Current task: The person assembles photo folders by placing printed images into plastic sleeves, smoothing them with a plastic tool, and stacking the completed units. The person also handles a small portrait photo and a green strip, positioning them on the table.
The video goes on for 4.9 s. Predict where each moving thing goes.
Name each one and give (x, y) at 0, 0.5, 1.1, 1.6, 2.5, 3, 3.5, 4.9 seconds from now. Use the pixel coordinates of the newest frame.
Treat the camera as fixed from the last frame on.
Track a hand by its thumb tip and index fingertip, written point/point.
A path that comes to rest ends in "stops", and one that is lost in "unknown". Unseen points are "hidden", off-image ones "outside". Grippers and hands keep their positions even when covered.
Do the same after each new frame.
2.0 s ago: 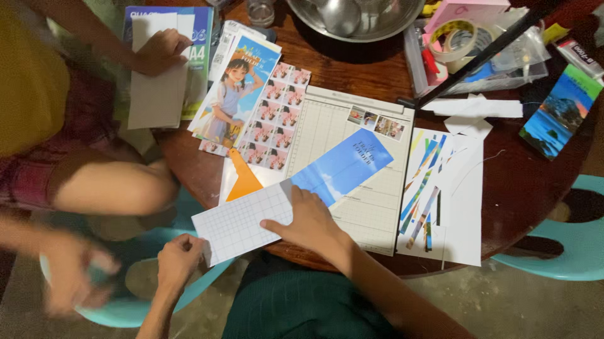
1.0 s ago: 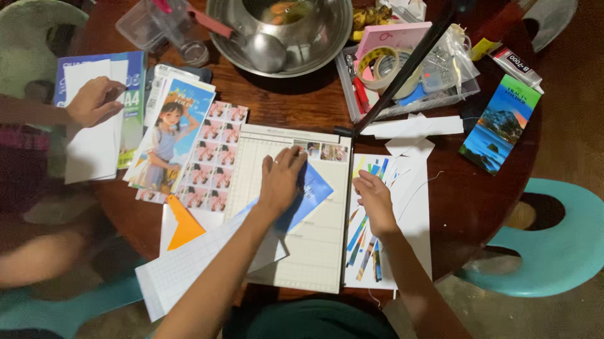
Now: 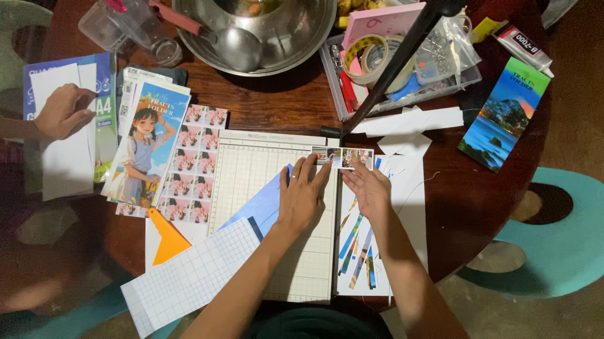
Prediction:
black paper cutter blade arm: (392, 68) (392, 68) (392, 68) (392, 68) (392, 68) (392, 68) (392, 68) (384, 82)
left hand: (314, 197)/(328, 162) (314, 199)/(328, 162) (314, 194)/(328, 161) (314, 193)/(327, 161) (316, 191)/(328, 160) (320, 198)/(327, 159) (325, 185)/(331, 158) (321, 188)/(331, 158)
right hand: (356, 162)/(356, 163) (353, 162)/(355, 161) (353, 161)/(355, 161) (353, 160)/(354, 161) (353, 160)/(355, 160) (354, 160)/(356, 159) (356, 162)/(360, 160) outside

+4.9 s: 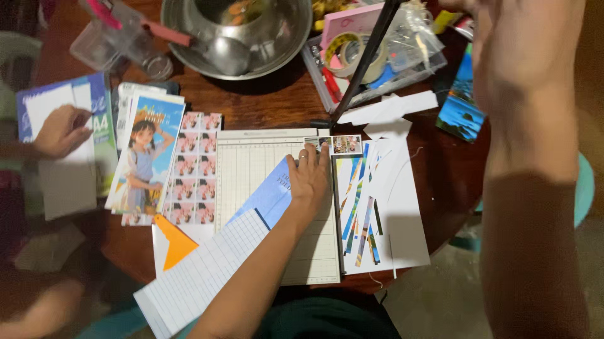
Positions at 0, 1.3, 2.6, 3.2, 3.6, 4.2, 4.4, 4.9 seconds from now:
grid-lined backing sheet: (200, 271) (200, 271) (200, 271) (200, 271) (200, 271) (223, 272) (222, 276) (223, 269)
small photo with gray and green picture: (318, 144) (327, 156) (318, 176) (305, 176) (165, 183) (81, 212) (44, 225) outside
small photo with brown picture: (347, 145) (354, 154) (369, 166) (328, 173) hidden hidden hidden hidden
black paper cutter blade arm: (366, 57) (391, 54) (399, 65) stops
left hand: (316, 171)/(322, 141) (313, 169)/(322, 144) (311, 177)/(306, 163) (297, 181)/(287, 174) (165, 201)/(156, 195) (103, 230)/(124, 212) (83, 238)/(107, 218) (209, 254)/(202, 242)
right hand: outside (470, 52)/(435, 65) (369, 171)/(373, 153) (324, 179)/(325, 165) (369, 150)/(366, 141) (292, 237)/(289, 220) (284, 245)/(286, 224) (288, 235)/(287, 223)

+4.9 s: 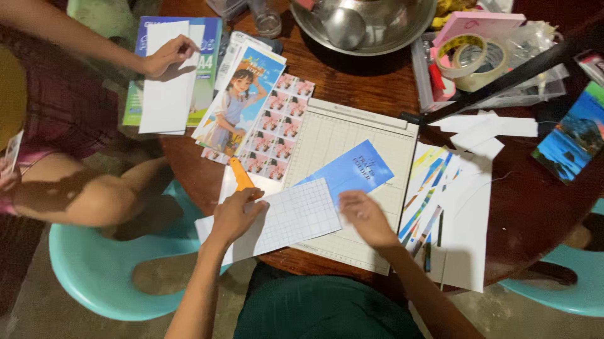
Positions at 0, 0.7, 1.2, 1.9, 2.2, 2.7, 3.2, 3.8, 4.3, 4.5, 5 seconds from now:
blue beach print card: (337, 177) (319, 181) (311, 187) (300, 201) (299, 204) (307, 203) (309, 205) (356, 198) (339, 186) (324, 185) (322, 184)
grid-lined backing sheet: (274, 218) (229, 229) (223, 235) (210, 248) (195, 263) (191, 261) (193, 263) hidden hidden hidden hidden
left hand: (263, 203)/(257, 192) (285, 215)/(263, 185) (267, 222)/(247, 201) (180, 264)/(162, 255) (163, 277)/(139, 268) (261, 220)/(247, 218) (253, 219)/(251, 229) (287, 184)/(289, 191) (273, 185)/(273, 192) (260, 190)/(257, 199) (242, 219)/(240, 225)
right hand: (341, 208)/(340, 199) (326, 173)/(300, 193) (299, 183)/(290, 205) (261, 218)/(271, 213) (241, 268)/(266, 218) (247, 275)/(260, 228) (292, 193)/(290, 179) (346, 257)/(296, 260) (359, 172)/(347, 167) (375, 160)/(363, 158) (379, 150)/(367, 147)

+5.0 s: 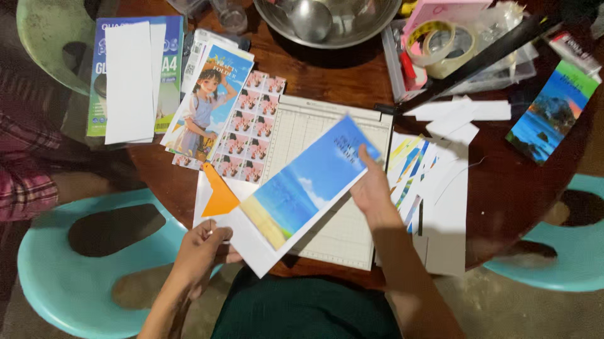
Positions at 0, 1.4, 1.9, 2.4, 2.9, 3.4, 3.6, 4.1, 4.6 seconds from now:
blue beach print card: (304, 188) (313, 187) (314, 188) (322, 194) (326, 206) (336, 214) (325, 199) (336, 215) (342, 188)
orange plastic scraper: (219, 195) (219, 195) (216, 188) (171, 213) (351, 243) (350, 222) (387, 242) (338, 201) (258, 166)
left hand: (225, 229)/(223, 235) (334, 177)/(343, 168) (222, 203)/(192, 192) (190, 210)/(183, 205) (330, 225)/(332, 206) (327, 219)/(328, 201) (336, 214)/(341, 201) (309, 181)/(308, 176) (261, 161)/(257, 155)
right hand: (362, 149)/(350, 145) (386, 185)/(381, 185) (383, 186)/(382, 184) (388, 208)/(386, 207) (388, 238)/(387, 233) (391, 240)/(387, 234) (391, 237)/(385, 234) (390, 240)/(384, 237) (401, 181)/(412, 165)

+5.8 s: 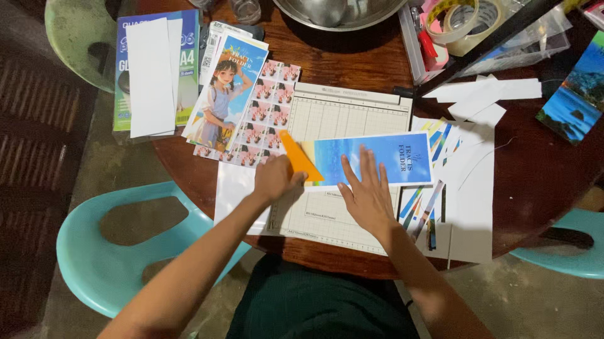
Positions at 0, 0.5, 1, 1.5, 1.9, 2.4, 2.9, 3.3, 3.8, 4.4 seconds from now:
blue beach print card: (363, 160) (363, 160) (363, 160) (363, 160) (358, 166) (331, 175) (347, 186) stops
orange plastic scraper: (300, 158) (305, 140) (305, 151) (311, 136) (319, 162) (256, 215) (334, 235) (329, 215) (345, 211) (348, 185)
left hand: (305, 170)/(292, 167) (310, 166)/(296, 166) (312, 162)/(297, 159) (322, 163)/(304, 162) (327, 177)/(311, 177) (268, 215)/(270, 216) (328, 228)/(345, 216) (331, 210)/(336, 205) (342, 211)/(349, 198) (347, 188)/(355, 177)
right hand: (340, 184)/(344, 156) (343, 184)/(358, 153) (350, 178)/(360, 149) (357, 183)/(367, 152) (364, 184)/(367, 152) (356, 161)/(324, 155) (358, 222)/(403, 164) (359, 226)/(401, 169) stops

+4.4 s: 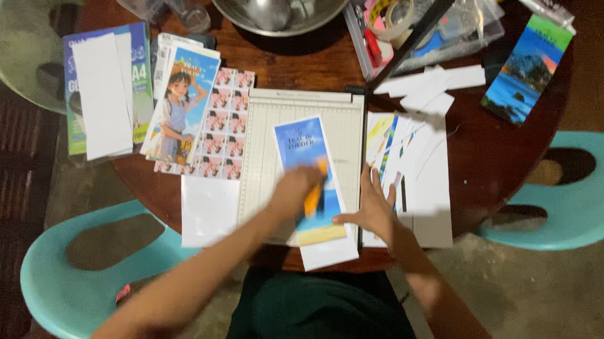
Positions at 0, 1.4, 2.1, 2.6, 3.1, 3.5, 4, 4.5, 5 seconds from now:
orange plastic scraper: (315, 188) (285, 188) (294, 169) (315, 169) (310, 140) (311, 153) (294, 155) (280, 163) (242, 187)
left hand: (315, 191)/(321, 180) (281, 182)/(285, 168) (295, 168)/(299, 157) (309, 160)/(316, 151) (307, 149)/(313, 139) (312, 162)/(313, 148) (297, 168)/(297, 150) (283, 169)/(288, 165) (247, 186)/(249, 189)
right hand: (334, 227)/(369, 168) (337, 226)/(372, 164) (337, 226)/(373, 165) (336, 226)/(371, 164) (336, 228)/(370, 167) (336, 227)/(370, 167) (336, 217)/(380, 163) (341, 228)/(376, 199) (365, 199)/(374, 191)

